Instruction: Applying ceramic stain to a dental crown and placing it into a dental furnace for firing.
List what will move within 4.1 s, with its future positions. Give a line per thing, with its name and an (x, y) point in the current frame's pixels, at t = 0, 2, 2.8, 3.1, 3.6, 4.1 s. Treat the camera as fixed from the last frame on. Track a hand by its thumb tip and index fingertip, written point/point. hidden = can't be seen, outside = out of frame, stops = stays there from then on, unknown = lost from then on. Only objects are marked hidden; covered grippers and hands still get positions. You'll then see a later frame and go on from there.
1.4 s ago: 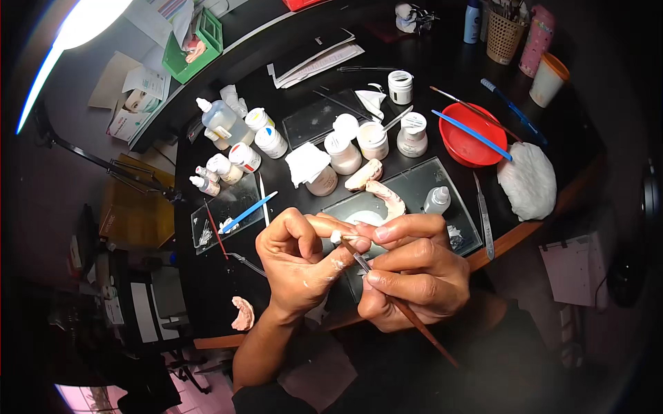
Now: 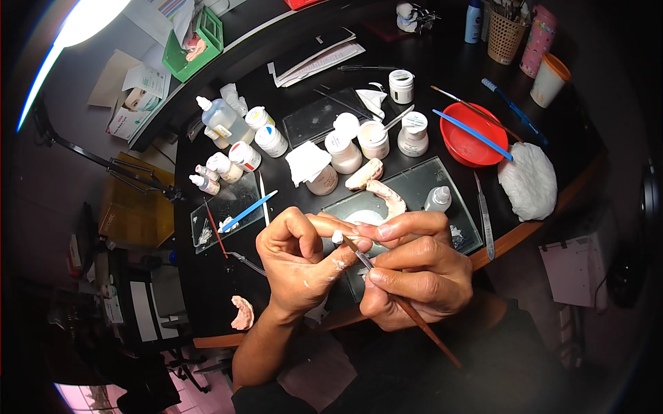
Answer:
white dental crown on a small stick: (338, 238) hidden (342, 240) (349, 246) (361, 247) (360, 249)
fine brush with brown wooden handle: (405, 306) (410, 303) (411, 302) (420, 301) (432, 297) (427, 302)
right hand: (355, 283)/(367, 274) (370, 271)/(373, 272) (372, 271)/(378, 272) (385, 275)/(393, 274) (397, 273)/(398, 270) (386, 277)/(396, 274)

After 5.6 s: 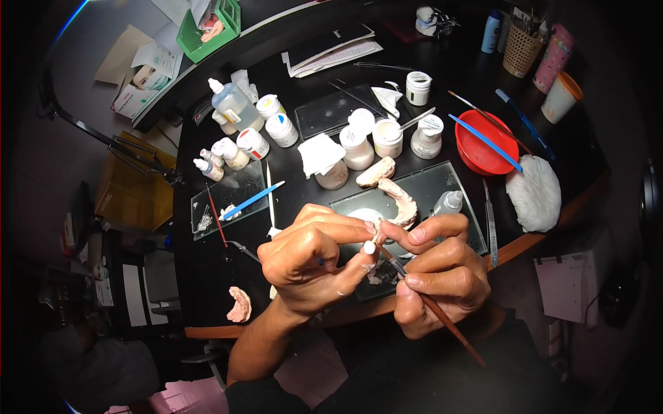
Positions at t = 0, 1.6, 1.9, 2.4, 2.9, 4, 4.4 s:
fine brush with brown wooden handle: (433, 305) (484, 291) (485, 296) (493, 292) stops
left hand: (371, 242)/(332, 265) (370, 241)/(336, 250) (370, 245)/(346, 243) (373, 245)/(348, 250) stops
right hand: (395, 277)/(406, 275) (462, 271)/(471, 265) (464, 279)/(473, 277) (472, 272)/(481, 272) stops

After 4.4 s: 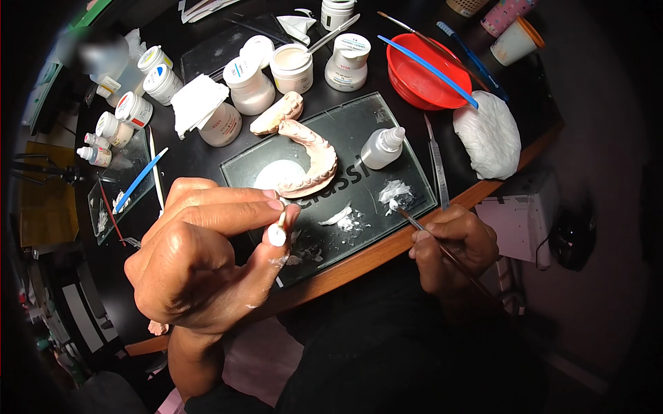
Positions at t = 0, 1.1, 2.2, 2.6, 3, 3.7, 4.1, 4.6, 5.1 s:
white dental crown on a small stick: (278, 234) (305, 223) (301, 224) (301, 225) (301, 225) (301, 225) (294, 230) (285, 234) (285, 236)
fine brush with brown wooden handle: (452, 257) (425, 263) (422, 270) (423, 271) (423, 273) (424, 271) (460, 264) stops
left hand: (281, 218)/(235, 247) (291, 225)/(254, 250) (292, 223)/(242, 258) (292, 223)/(242, 258) unknown
right hand: (422, 230)/(433, 232) (369, 244)/(372, 236) (353, 248)/(361, 251) (357, 247)/(363, 252) (356, 247)/(361, 251) (358, 250)/(363, 251) (431, 235)/(438, 231) (421, 235)/(426, 230) (427, 235)/(428, 230)

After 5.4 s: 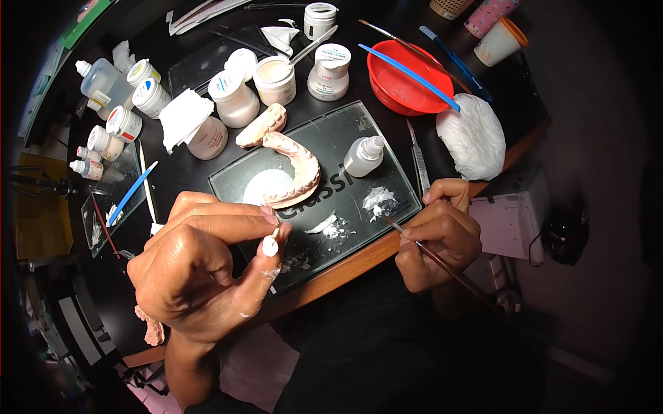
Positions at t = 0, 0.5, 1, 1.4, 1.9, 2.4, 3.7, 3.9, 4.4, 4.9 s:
fine brush with brown wooden handle: (445, 266) (444, 265) (492, 161) (521, 129) (532, 194) (458, 246) stops
right hand: (405, 239)/(411, 234) (405, 241)/(409, 234) (446, 128)/(459, 129) (472, 110)/(475, 103) (510, 177)/(502, 167) (417, 233)/(423, 223) stops

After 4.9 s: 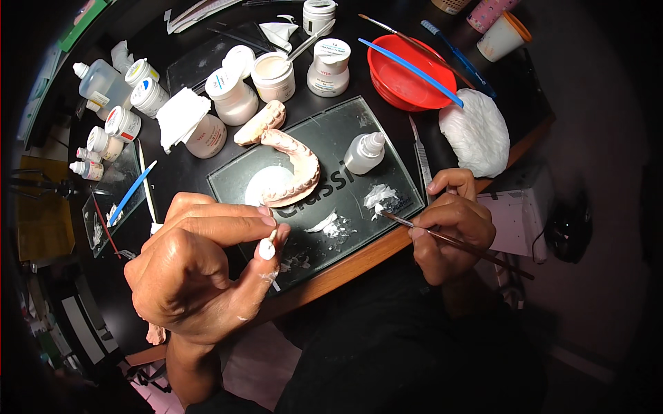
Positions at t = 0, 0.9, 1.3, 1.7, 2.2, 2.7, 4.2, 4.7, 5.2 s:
white dental crown on a small stick: (267, 248) (268, 249) (268, 249) (274, 245) (285, 235) (290, 234) (290, 237) (280, 236) (269, 228)
fine brush with brown wooden handle: (458, 243) (458, 244) (457, 244) (461, 253) (417, 279) (409, 289) (403, 304) (407, 304) (403, 286)
left hand: (270, 231)/(222, 277) (271, 234)/(222, 276) (269, 233)/(224, 278) (272, 233)/(228, 278) (283, 231)/(234, 268) (282, 234)/(236, 266) (286, 236)/(238, 270) (289, 239)/(227, 268) (286, 238)/(216, 254)
right hand: (417, 228)/(422, 225) (416, 230)/(421, 223) (416, 228)/(422, 222) (424, 236)/(427, 227) (373, 265)/(369, 254) (355, 271)/(353, 267) (343, 273)/(347, 277) (348, 275)/(352, 275) (348, 267)/(346, 252)

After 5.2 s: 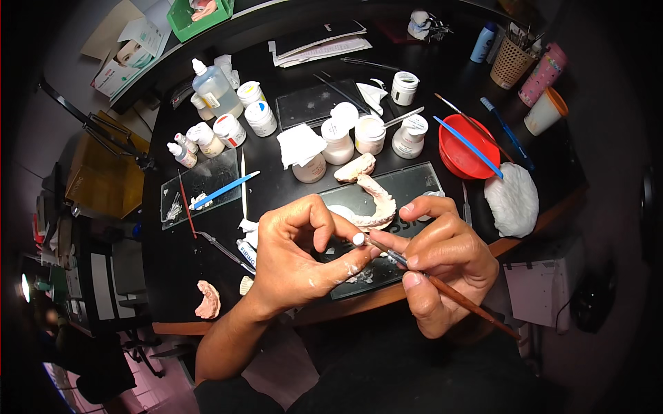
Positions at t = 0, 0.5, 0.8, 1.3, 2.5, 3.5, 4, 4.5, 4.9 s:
white dental crown on a small stick: (359, 239) (367, 248) (367, 251) (368, 252) stops
fine brush with brown wooden handle: (443, 288) (450, 291) (451, 291) (450, 290) (442, 301) stops
left hand: (368, 249)/(316, 249) (365, 251)/(319, 254) (363, 256)/(319, 257) (363, 255)/(319, 256) (364, 254)/(314, 266) stops
right hand: (409, 273)/(413, 258) (410, 280)/(410, 270) (409, 280)/(410, 270) (411, 285)/(417, 270) (408, 286)/(422, 275) (399, 280)/(416, 274) (399, 281)/(416, 278) (406, 285)/(413, 281) (408, 286)/(414, 281)

